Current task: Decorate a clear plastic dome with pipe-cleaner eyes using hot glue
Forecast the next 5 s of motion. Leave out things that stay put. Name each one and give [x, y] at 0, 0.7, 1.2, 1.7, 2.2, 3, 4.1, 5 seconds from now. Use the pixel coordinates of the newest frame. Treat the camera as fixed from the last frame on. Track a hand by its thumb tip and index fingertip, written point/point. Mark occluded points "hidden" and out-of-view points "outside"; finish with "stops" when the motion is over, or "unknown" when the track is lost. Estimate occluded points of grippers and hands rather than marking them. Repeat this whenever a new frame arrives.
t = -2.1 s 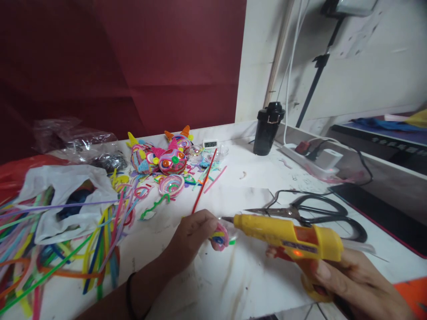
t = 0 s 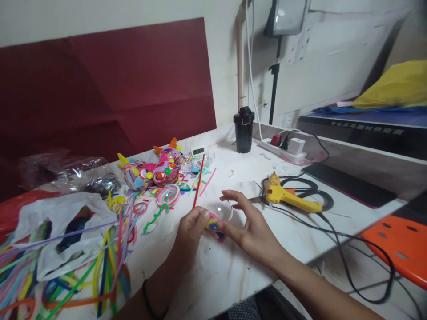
clear plastic dome with pipe-cleaner eye: [219, 219] [202, 209] [194, 208] [198, 210] stops
left hand: [211, 210]/[212, 222] [196, 202]/[195, 207] [190, 200]/[188, 205] [194, 201]/[193, 207] stops
right hand: [220, 221]/[222, 194] [203, 210]/[203, 185] [197, 208]/[195, 184] [199, 209]/[200, 187] stops

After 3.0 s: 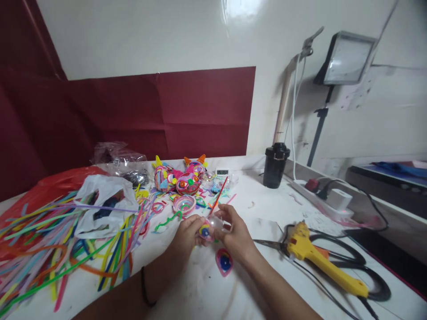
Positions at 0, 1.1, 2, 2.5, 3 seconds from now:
yellow hot glue gun: [311, 252] [311, 252] [311, 252] [311, 252] [302, 246]
right hand: [211, 228]/[216, 209] [211, 230]/[216, 209] [212, 227]/[217, 207] [209, 227]/[217, 207] [285, 247]/[280, 225]

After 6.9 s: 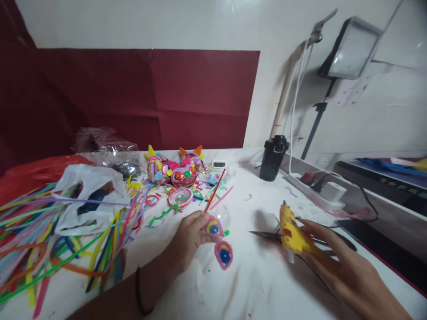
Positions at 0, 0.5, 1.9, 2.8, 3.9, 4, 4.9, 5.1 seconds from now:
yellow hot glue gun: [293, 235] [289, 232] [305, 241] [305, 241] [305, 241] [299, 235] [287, 232] [287, 232]
clear plastic dome with pipe-cleaner eye: [217, 222] [215, 222] [221, 232] [224, 234] [221, 224] [218, 221] [216, 216] [216, 216]
left hand: [213, 213]/[212, 224] [211, 212]/[208, 217] [220, 220]/[218, 226] [223, 223]/[226, 226] [217, 217]/[215, 217] [214, 214]/[210, 215] [206, 213]/[207, 212] [206, 212]/[208, 212]
right hand: [307, 251]/[302, 226] [296, 241]/[290, 226] [222, 236]/[219, 211] [229, 233]/[228, 209] [258, 221]/[257, 205] [280, 230]/[281, 213] [297, 247]/[291, 234] [296, 247]/[289, 236]

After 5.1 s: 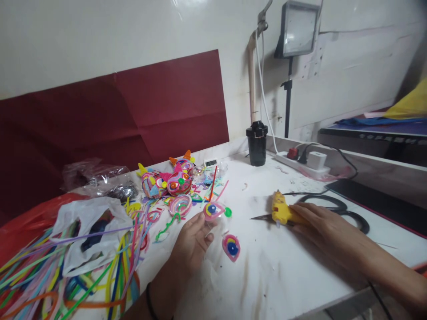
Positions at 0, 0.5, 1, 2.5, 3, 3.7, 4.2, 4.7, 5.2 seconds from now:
yellow hot glue gun: [284, 211] [284, 212] [285, 214] [241, 279] [237, 277] [232, 273] stops
left hand: [205, 214]/[206, 213] [206, 215]/[208, 215] [209, 214]/[209, 215] [214, 215]/[215, 222] stops
right hand: [295, 221]/[287, 213] [289, 221]/[289, 214] [290, 220]/[288, 210] [256, 296]/[235, 271] [253, 291]/[237, 273] [243, 287]/[230, 262] [242, 288]/[231, 261] [246, 294]/[234, 265] [249, 295]/[237, 266]

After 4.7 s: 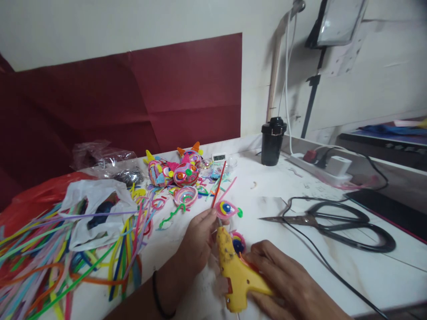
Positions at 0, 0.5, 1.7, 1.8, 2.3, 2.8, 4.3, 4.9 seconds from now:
yellow hot glue gun: [238, 272] [239, 274] [242, 279] [243, 283] [254, 282] [309, 222] stops
right hand: [257, 296]/[242, 263] [260, 298]/[246, 265] [261, 297]/[248, 267] [263, 301]/[249, 266] [279, 307]/[260, 268] [325, 235]/[316, 220] [228, 221]/[235, 209] [229, 221]/[238, 208]

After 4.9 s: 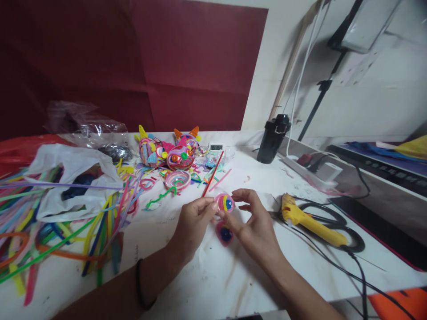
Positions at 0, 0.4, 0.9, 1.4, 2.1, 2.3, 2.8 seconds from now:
yellow hot glue gun: [302, 219] [302, 219] [302, 219] [301, 216] [298, 216] [297, 215] [293, 212]
clear plastic dome with pipe-cleaner eye: [225, 204] [226, 204] [226, 204] [223, 204] [226, 202] [227, 200] [234, 191]
left hand: [220, 204]/[225, 207] [223, 208]/[228, 206] [224, 208]/[229, 206] [222, 206]/[225, 203] [222, 204]/[224, 199] [222, 203]/[226, 199] [225, 194]/[233, 190]
right hand: [222, 209]/[233, 197] [224, 208]/[234, 196] [223, 209]/[235, 197] [283, 218]/[291, 200] [319, 235]/[310, 222] [312, 231]/[305, 217] [306, 224]/[302, 222]

